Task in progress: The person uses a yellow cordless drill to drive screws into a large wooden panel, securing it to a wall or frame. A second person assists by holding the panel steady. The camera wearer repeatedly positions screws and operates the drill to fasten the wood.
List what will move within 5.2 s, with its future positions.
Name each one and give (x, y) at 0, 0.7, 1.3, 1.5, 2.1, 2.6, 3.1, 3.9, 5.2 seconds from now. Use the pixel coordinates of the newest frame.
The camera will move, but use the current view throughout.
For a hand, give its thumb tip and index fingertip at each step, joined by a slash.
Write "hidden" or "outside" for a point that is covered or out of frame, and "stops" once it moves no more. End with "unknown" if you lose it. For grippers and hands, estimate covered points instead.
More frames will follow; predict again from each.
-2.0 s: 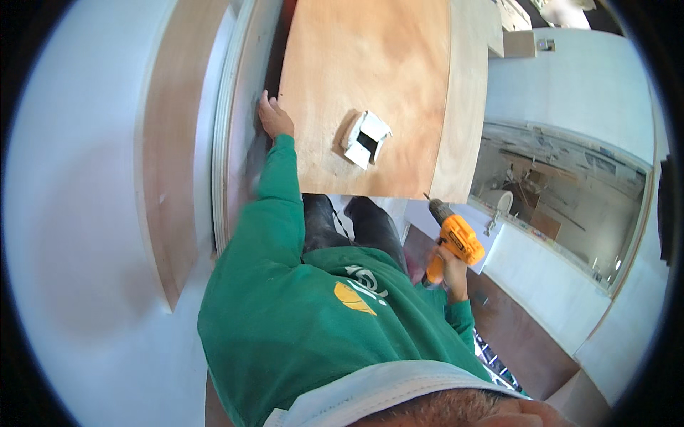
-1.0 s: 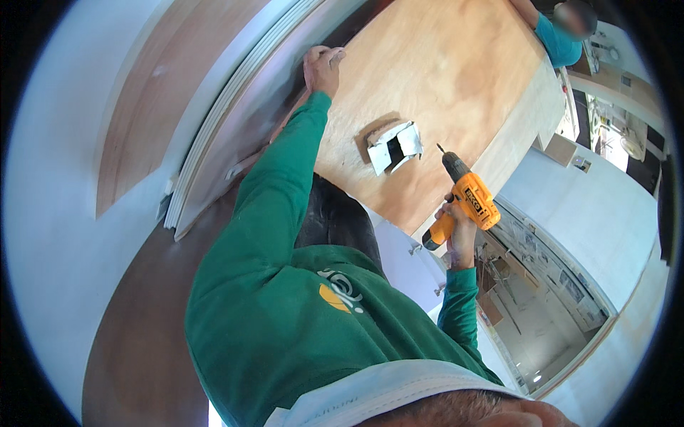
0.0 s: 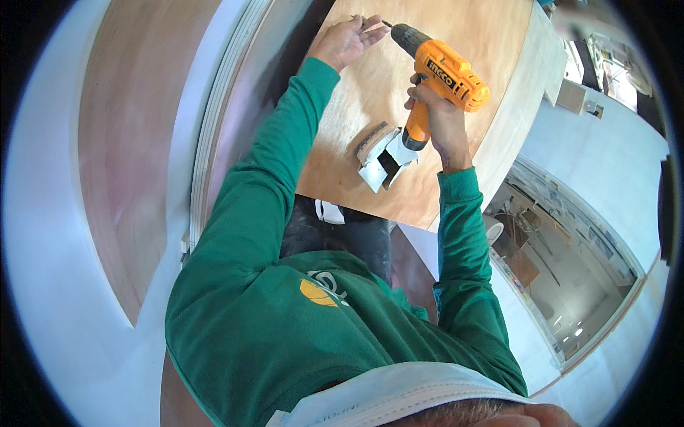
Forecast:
yellow cordless drill: (446, 75) (428, 40) (431, 24) (428, 20) (426, 17) outside outside outside outside
black screw: (372, 26) (378, 9) outside outside outside outside outside stops
left hand: (359, 15)/(371, 19) (369, 4)/(384, 1) outside outside outside outside outside stops
right hand: (414, 90)/(414, 81) (407, 59)/(408, 51) (414, 43)/(415, 35) (412, 40)/(412, 32) (415, 38)/(414, 29) (418, 8)/(417, 2) outside stops

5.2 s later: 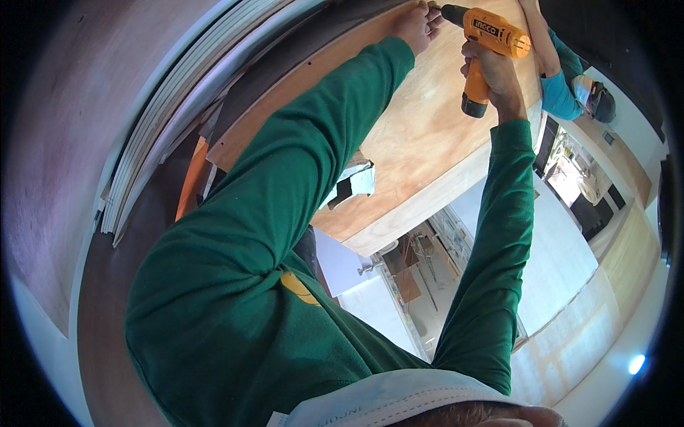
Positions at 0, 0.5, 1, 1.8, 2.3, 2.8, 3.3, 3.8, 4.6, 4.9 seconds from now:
yellow cordless drill: (492, 32) (493, 32) (485, 23) (469, 114) (457, 102) (460, 101) (446, 102) stops
left hand: (425, 3)/(432, 8) (426, 3)/(429, 7) (422, 0)/(427, 5) (411, 14)/(402, 7) (420, 13)/(403, 3) (425, 13)/(413, 1) (417, 11)/(405, 3) (415, 17)/(405, 10) (419, 18)/(408, 12) (422, 18)/(409, 10)
right hand: (467, 50)/(465, 44) (467, 49)/(466, 44) (461, 44)/(460, 38) (444, 105)/(447, 98) (443, 93)/(441, 85) (454, 95)/(448, 89) (507, 100)/(503, 101) outside/(492, 4) (481, 5)/(496, 17) (481, 4)/(490, 12)

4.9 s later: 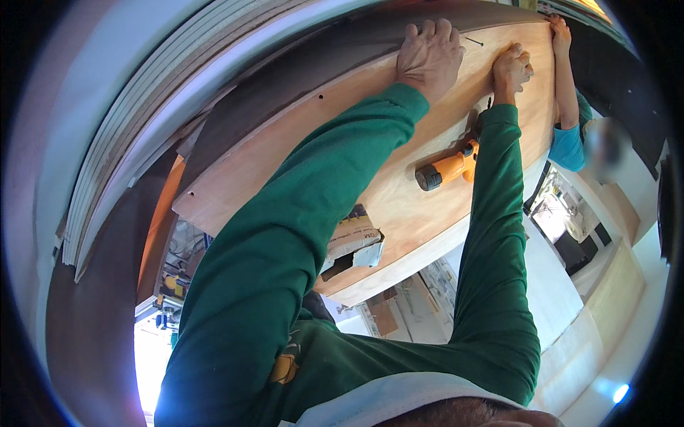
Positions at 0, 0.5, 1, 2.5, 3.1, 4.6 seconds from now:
left hand: (462, 53)/(447, 40) (465, 45)/(454, 34) (464, 48)/(456, 34) (465, 44)/(448, 33) (466, 43)/(448, 35) (441, 31)/(428, 26)
right hand: (520, 44)/(523, 54) (523, 45)/(529, 56) (525, 33)/(534, 40) outside/(468, 1) (525, 25)/(522, 29) (516, 134)/(518, 152)

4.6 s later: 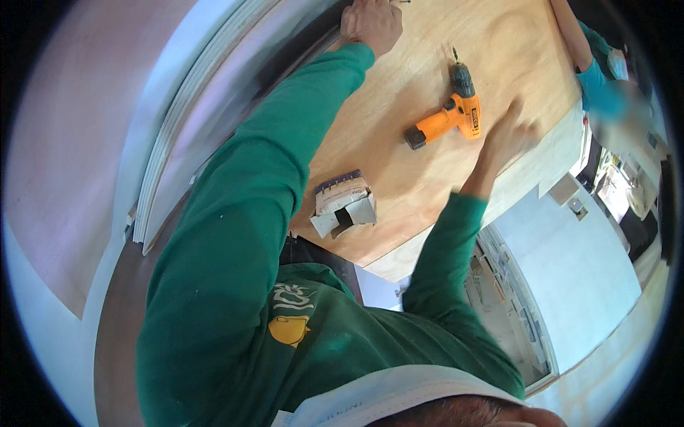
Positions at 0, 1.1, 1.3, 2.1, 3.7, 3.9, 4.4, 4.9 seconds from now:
yellow cordless drill: (465, 112) (516, 31) (505, 25) (494, 23) (481, 5) (489, 10) (482, 10) (480, 7)
left hand: (393, 7)/(384, 7) (411, 10)/(412, 1) (409, 12)/(412, 1) (411, 11)/outside (427, 28)/outside (430, 30)/outside (430, 28)/outside (428, 27)/outside
right hand: (506, 84)/(525, 106) (482, 55)/(487, 52) (475, 51)/(478, 48) (464, 49)/(468, 46) (462, 36)/(464, 29) (467, 40)/(469, 31) (465, 40)/(469, 33) (463, 35)/(466, 26)

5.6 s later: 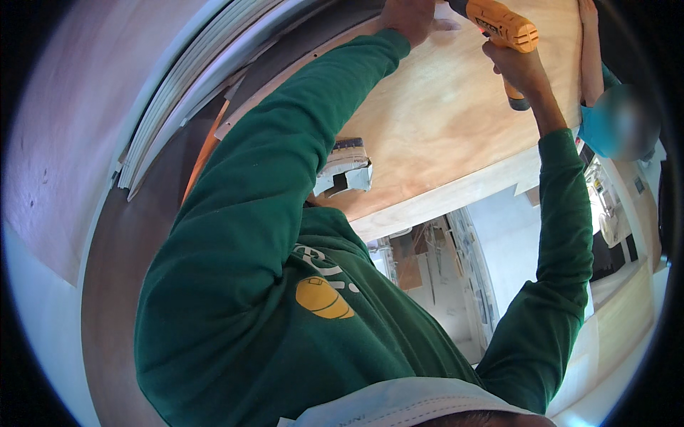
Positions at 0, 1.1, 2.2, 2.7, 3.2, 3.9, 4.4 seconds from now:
yellow cordless drill: (500, 23) (390, 225) (424, 162) (453, 128) (451, 140) (452, 150) (450, 151)
small open cardboard screw box: (345, 169) (345, 169) (376, 139) (429, 146) (421, 154) stops
left hand: (450, 26)/outside (409, 57)/(410, 30) (376, 136)/(375, 130) (427, 142)/(428, 135) (455, 43)/(453, 35) (458, 27)/(471, 28) (468, 33)/(474, 24)
right hand: (487, 42)/(487, 32) (372, 216)/(378, 213) (412, 168)/(423, 171) (437, 130)/(451, 138) (433, 140)/(442, 139) (437, 150)/(443, 144) (431, 151)/(440, 144)

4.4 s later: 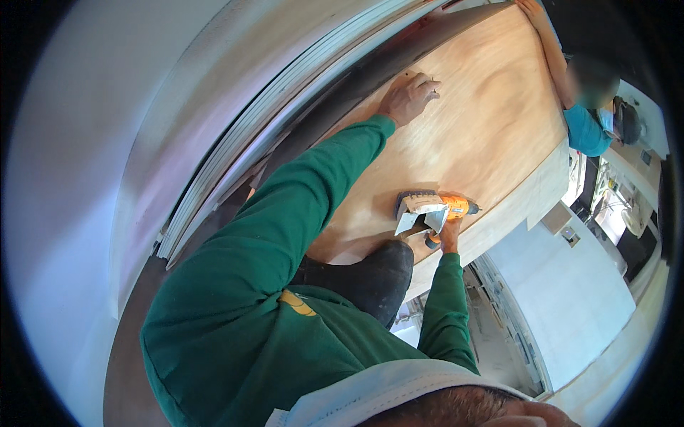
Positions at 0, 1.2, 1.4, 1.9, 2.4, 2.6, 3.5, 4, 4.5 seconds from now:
yellow cordless drill: (454, 206) (455, 202) (455, 209) (523, 219) (532, 78) (530, 87) (493, 126) stops
black screw: (433, 93) (447, 67) (470, 69) hidden hidden hidden hidden hidden hidden
left hand: (434, 96)/(437, 85) (446, 73)/(448, 71) (464, 70)/(466, 67) (478, 24)/(478, 24) (475, 26)/(473, 23) (474, 22)/(472, 16) (465, 27)/(461, 24) (464, 24)/(458, 21) (472, 41)/(474, 37)
right hand: (437, 210)/(445, 203) (444, 229)/(457, 221) (443, 217)/(456, 220) (504, 213)/(509, 210) (513, 70)/(514, 66) (510, 85)/(506, 82) (483, 115)/(473, 118) stops

